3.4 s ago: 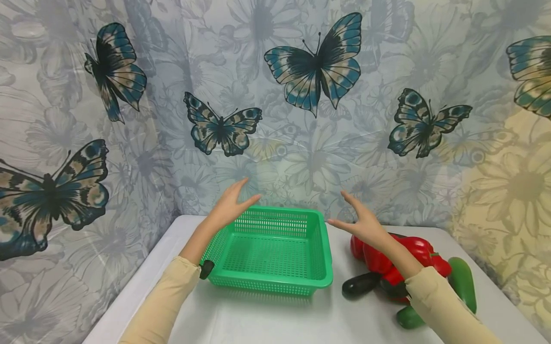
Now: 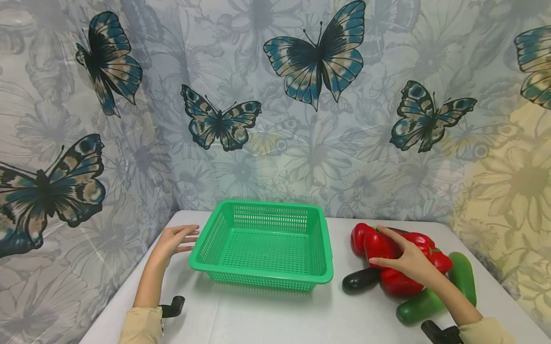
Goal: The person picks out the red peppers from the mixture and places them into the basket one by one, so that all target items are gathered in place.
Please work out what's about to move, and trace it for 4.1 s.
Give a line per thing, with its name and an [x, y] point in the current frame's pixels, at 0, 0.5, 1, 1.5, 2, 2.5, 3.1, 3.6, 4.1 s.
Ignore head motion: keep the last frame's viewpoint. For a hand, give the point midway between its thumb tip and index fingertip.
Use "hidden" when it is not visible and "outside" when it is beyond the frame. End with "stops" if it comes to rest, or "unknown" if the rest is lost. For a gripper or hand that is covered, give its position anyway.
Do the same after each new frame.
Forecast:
red bell pepper: [380, 247] [380, 247] [380, 247] [380, 247] [380, 248] [380, 248] [378, 247] [376, 244] [371, 238]

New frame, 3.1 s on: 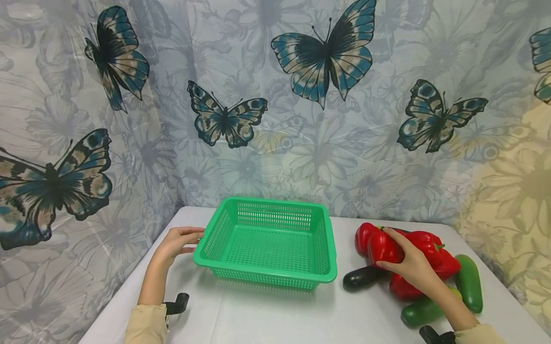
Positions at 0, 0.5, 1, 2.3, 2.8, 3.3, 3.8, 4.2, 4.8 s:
red bell pepper: [384, 248] [382, 245] [376, 238] [342, 219] [329, 214] [318, 212] [310, 211] [307, 214] [305, 219]
right hand: [388, 246] [390, 242] [384, 234] [350, 215] [338, 210] [326, 207] [318, 206] [313, 209] [311, 213]

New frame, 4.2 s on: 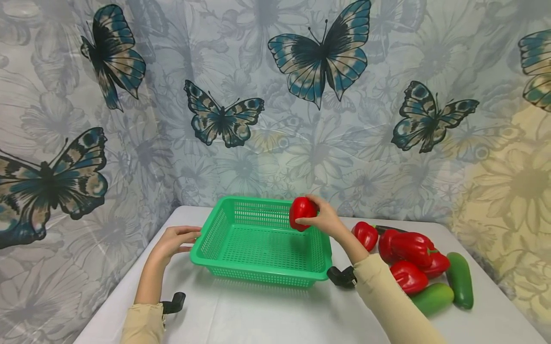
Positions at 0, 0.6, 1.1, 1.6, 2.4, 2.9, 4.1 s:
red bell pepper: [303, 213] [301, 218] [299, 221] [298, 223] [296, 227] [297, 228] [296, 233]
right hand: [310, 208] [307, 212] [305, 216] [304, 217] [302, 222] [302, 223] [301, 229]

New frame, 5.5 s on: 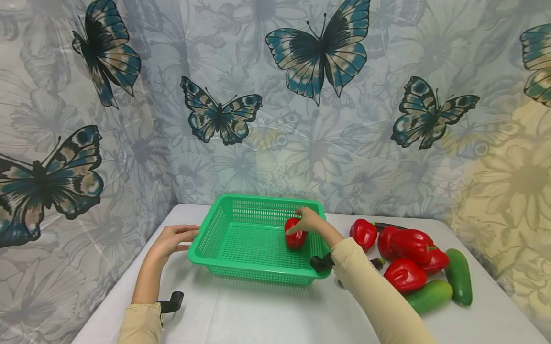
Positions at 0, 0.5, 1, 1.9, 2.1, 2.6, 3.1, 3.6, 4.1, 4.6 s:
right hand: [299, 223] [301, 219] [308, 215] [340, 211] [352, 212] [380, 215] [404, 219] [420, 226] [423, 231] [417, 232]

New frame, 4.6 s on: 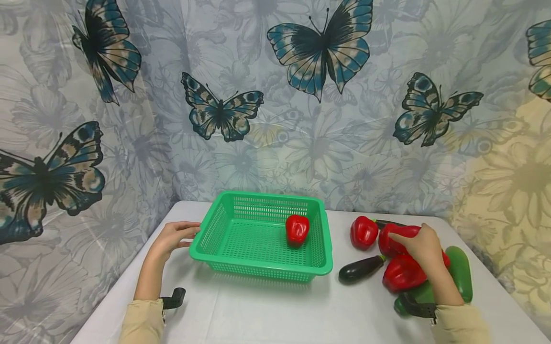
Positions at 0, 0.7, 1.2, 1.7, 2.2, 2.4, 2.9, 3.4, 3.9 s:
red bell pepper: [411, 239] [410, 237] [407, 233] [395, 223] [377, 215] [368, 213] [344, 208] [329, 206] [310, 203]
right hand: [418, 230] [419, 231] [418, 227] [406, 217] [387, 209] [378, 207] [353, 202] [335, 200] [314, 197]

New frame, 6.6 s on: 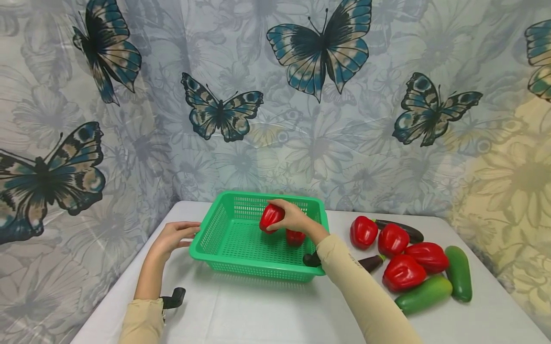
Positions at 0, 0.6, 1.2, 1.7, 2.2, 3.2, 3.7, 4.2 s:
right hand: [274, 214] [279, 218] [279, 222] [280, 224] [281, 218] [290, 204] [303, 204] [326, 207]

